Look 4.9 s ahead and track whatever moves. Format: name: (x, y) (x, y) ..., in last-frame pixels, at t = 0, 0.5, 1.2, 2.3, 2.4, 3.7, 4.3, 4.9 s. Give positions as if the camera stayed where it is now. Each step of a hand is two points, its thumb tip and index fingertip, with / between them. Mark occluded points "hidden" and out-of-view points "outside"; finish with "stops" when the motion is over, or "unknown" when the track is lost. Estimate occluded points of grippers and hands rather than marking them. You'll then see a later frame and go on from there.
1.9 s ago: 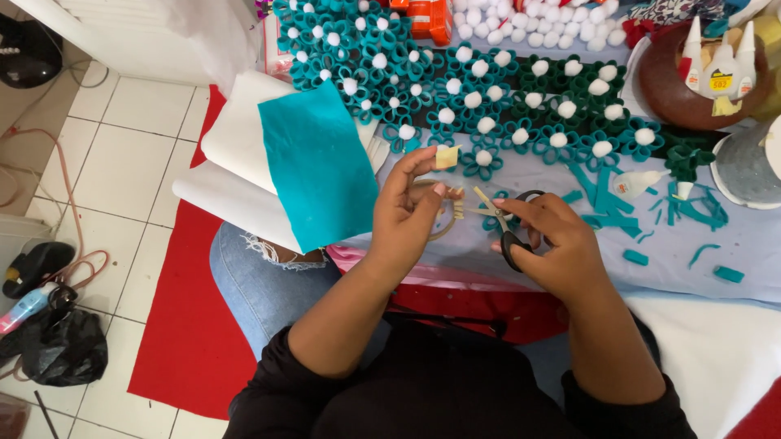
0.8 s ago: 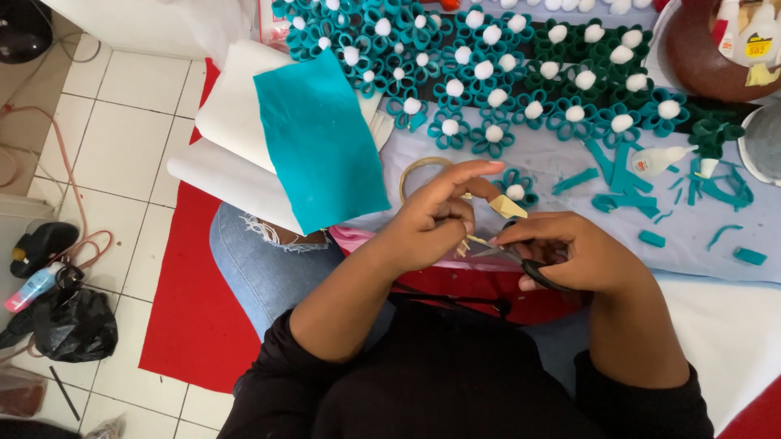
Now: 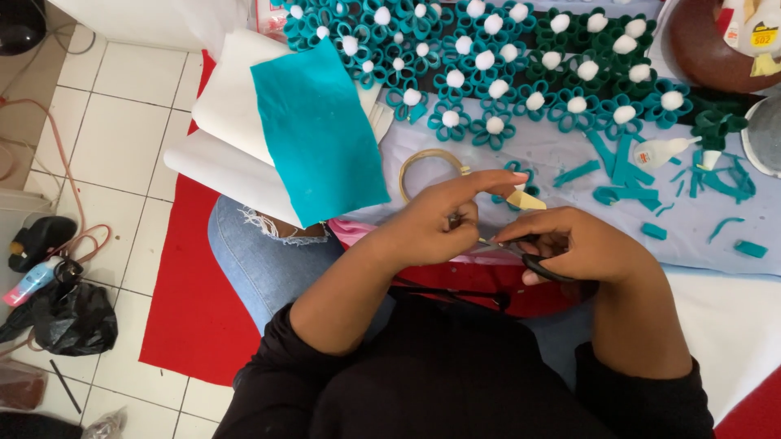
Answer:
black-handled scissors: (522, 255) (531, 263) (512, 235) (511, 235) (511, 235) (502, 213) stops
yellow piece of tape: (525, 200) (502, 178) (493, 163) (501, 169) (500, 168) (466, 124) stops
small tape snippets: hidden hidden (466, 191) hidden hidden (461, 171) stops
left hand: (474, 226)/(524, 172) (462, 203)/(486, 151) (451, 195)/(474, 161) (456, 197)/(491, 169) (455, 197)/(490, 168) (439, 172)/(449, 128) stops
right hand: (521, 280)/(496, 242) (535, 290)/(500, 250) (502, 259)/(490, 232) (500, 256)/(484, 226) (499, 255)/(485, 224) (499, 227)/(495, 196) (493, 230)/(489, 196) (491, 231)/(488, 199)

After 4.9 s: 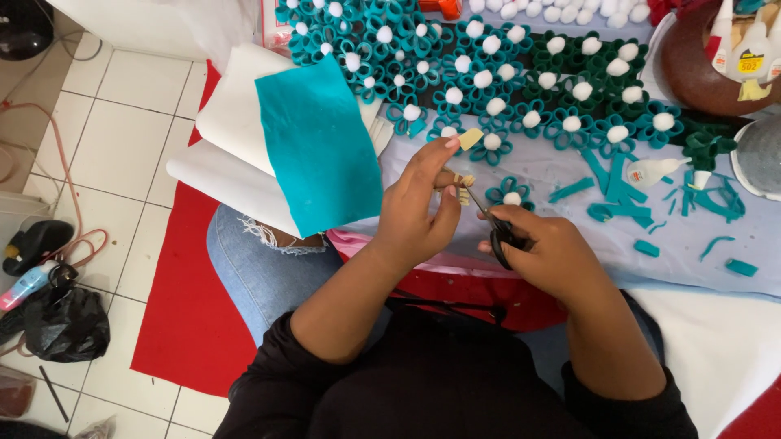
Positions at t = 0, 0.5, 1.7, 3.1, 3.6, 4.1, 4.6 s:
black-handled scissors: (497, 227) (508, 250) (571, 251) (557, 199) stops
yellow piece of tape: (470, 138) (470, 141) (453, 129) (483, 177) (454, 156) (442, 162) (431, 168)
small tape snippets: (464, 179) (469, 186) (462, 188) (465, 209) (383, 158) (383, 147) (412, 158)
left hand: (443, 184)/(453, 142) (443, 187)/(451, 146) (446, 176)/(440, 132) (455, 198)/(451, 128) (369, 149)/(364, 99) (373, 144)/(370, 105) (406, 155)/(410, 121)
right hand: (489, 242)/(487, 210) (489, 261)/(479, 230) (549, 261)/(543, 210) (502, 199)/(518, 164) (456, 151)/(468, 142) (447, 162)/(453, 154) (530, 131)/(536, 118)

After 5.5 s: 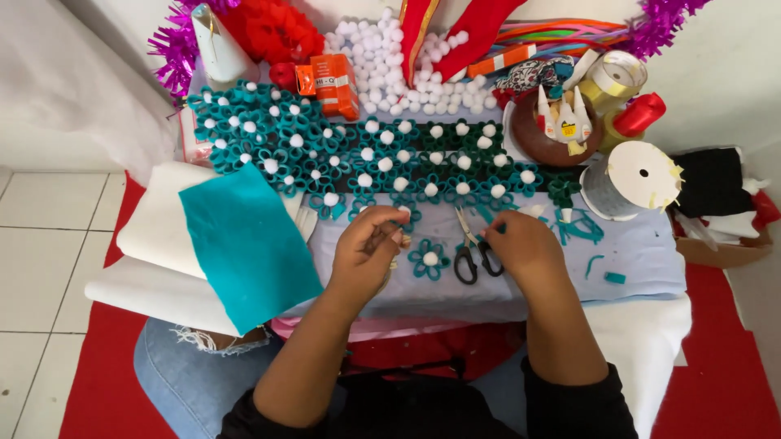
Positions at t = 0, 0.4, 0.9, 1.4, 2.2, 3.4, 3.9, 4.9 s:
small tape snippets: (402, 239) hidden hidden hidden hidden (411, 255) hidden hidden
teal felt strip: (491, 229) (441, 220) (427, 227) (428, 250) (424, 254) (415, 239) (424, 252) (421, 242)
left hand: (396, 233)/(405, 216) (404, 236)/(411, 219) (403, 232)/(417, 218) (418, 240)/(430, 231) (414, 246)/(428, 234) (400, 244)/(411, 216) (414, 246)/(424, 231) (414, 235)/(423, 220)
right hand: (485, 230)/(491, 236) (465, 217)/(467, 215) (447, 227)/(448, 223) (433, 232)/(434, 231) (437, 230)/(437, 236) (439, 235)/(437, 237) (435, 234)/(434, 237) (429, 239)/(427, 244)

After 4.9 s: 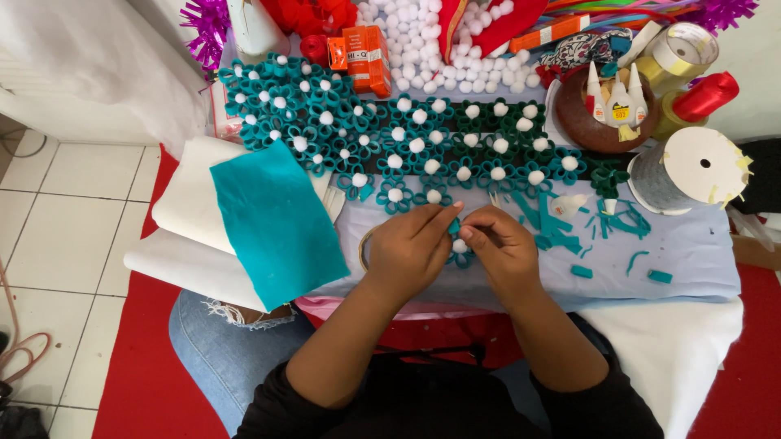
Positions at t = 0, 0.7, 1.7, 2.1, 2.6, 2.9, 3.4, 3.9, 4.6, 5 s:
teal felt strip: (454, 227) (459, 222) (449, 228) (429, 215) (443, 221) (438, 220) (453, 229) (448, 226) (454, 229) (455, 231)
left hand: (448, 219)/(458, 203) (454, 225)/(451, 200) (454, 226)/(456, 218) (422, 211)/(435, 213) (439, 218)/(450, 218) (433, 213)/(446, 212) (456, 223)/(460, 219) (450, 223)/(451, 219) (455, 225)/(456, 219) (457, 230)/(456, 223)
right hand: (463, 224)/(460, 228) (466, 227)/(469, 220) (462, 229)/(463, 223) (472, 214)/(463, 211) (458, 226)/(459, 227) (458, 230)/(460, 230) (464, 237)/(495, 200) (466, 234)/(477, 225) (467, 225)/(471, 227) (471, 225)/(483, 217)

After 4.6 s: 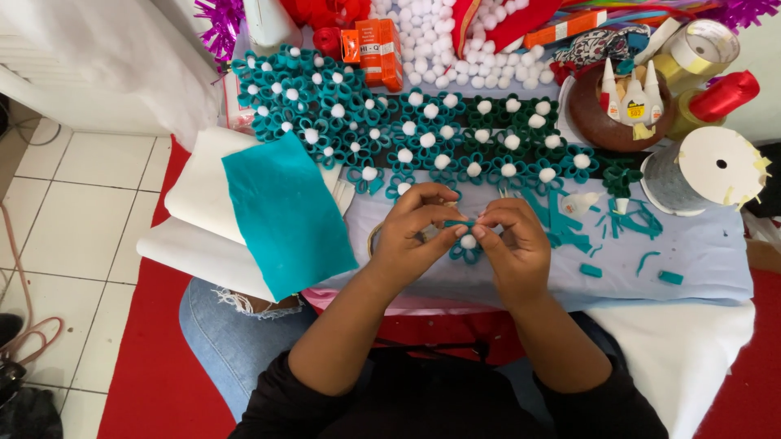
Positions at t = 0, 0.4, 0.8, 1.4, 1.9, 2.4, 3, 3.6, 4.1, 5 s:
left hand: (465, 221)/(465, 215) (466, 225)/(466, 218) (464, 221)/(460, 213) (468, 224)/(465, 217) (466, 228)/(466, 222) (467, 233)/(466, 227) (463, 230)/(465, 225) (465, 232)/(468, 232) (467, 236)/(466, 219) (472, 242)/(468, 219)
right hand: (477, 221)/(480, 223) (480, 221)/(493, 213) (476, 222)/(479, 220) (476, 221)/(476, 216) (475, 225)/(468, 209) (476, 230)/(477, 226) (475, 229)/(473, 229) (476, 227)/(470, 229) (469, 233)/(476, 211) (480, 232)/(480, 227)

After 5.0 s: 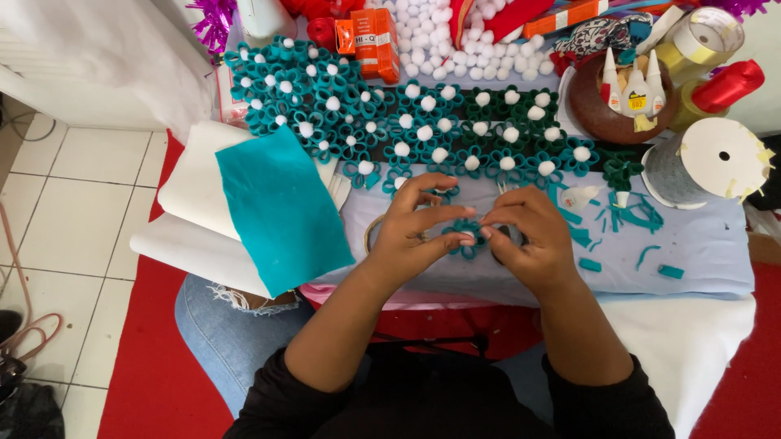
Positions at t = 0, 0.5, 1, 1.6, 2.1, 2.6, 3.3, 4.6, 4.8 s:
teal felt strip: (469, 226) (484, 199) stops
teal felt strip: hidden hidden hidden hidden (550, 212) (529, 210) (507, 209) (450, 215) (450, 214)
left hand: (473, 235)/(469, 211) (441, 211)/(450, 186) (443, 221)/(451, 191) (446, 220)/(460, 207) (450, 219)/(463, 214) (447, 214)/(464, 213) (450, 212)/(466, 203) (435, 204)/(437, 200) (437, 204)/(437, 201)
right hand: (481, 224)/(480, 219) (492, 198)/(491, 195) (477, 208)/(483, 203) (562, 217)/(546, 212) (552, 211)/(545, 216) (540, 202)/(540, 201) (519, 207)/(512, 196) (468, 244)/(478, 231) (460, 238)/(474, 232)

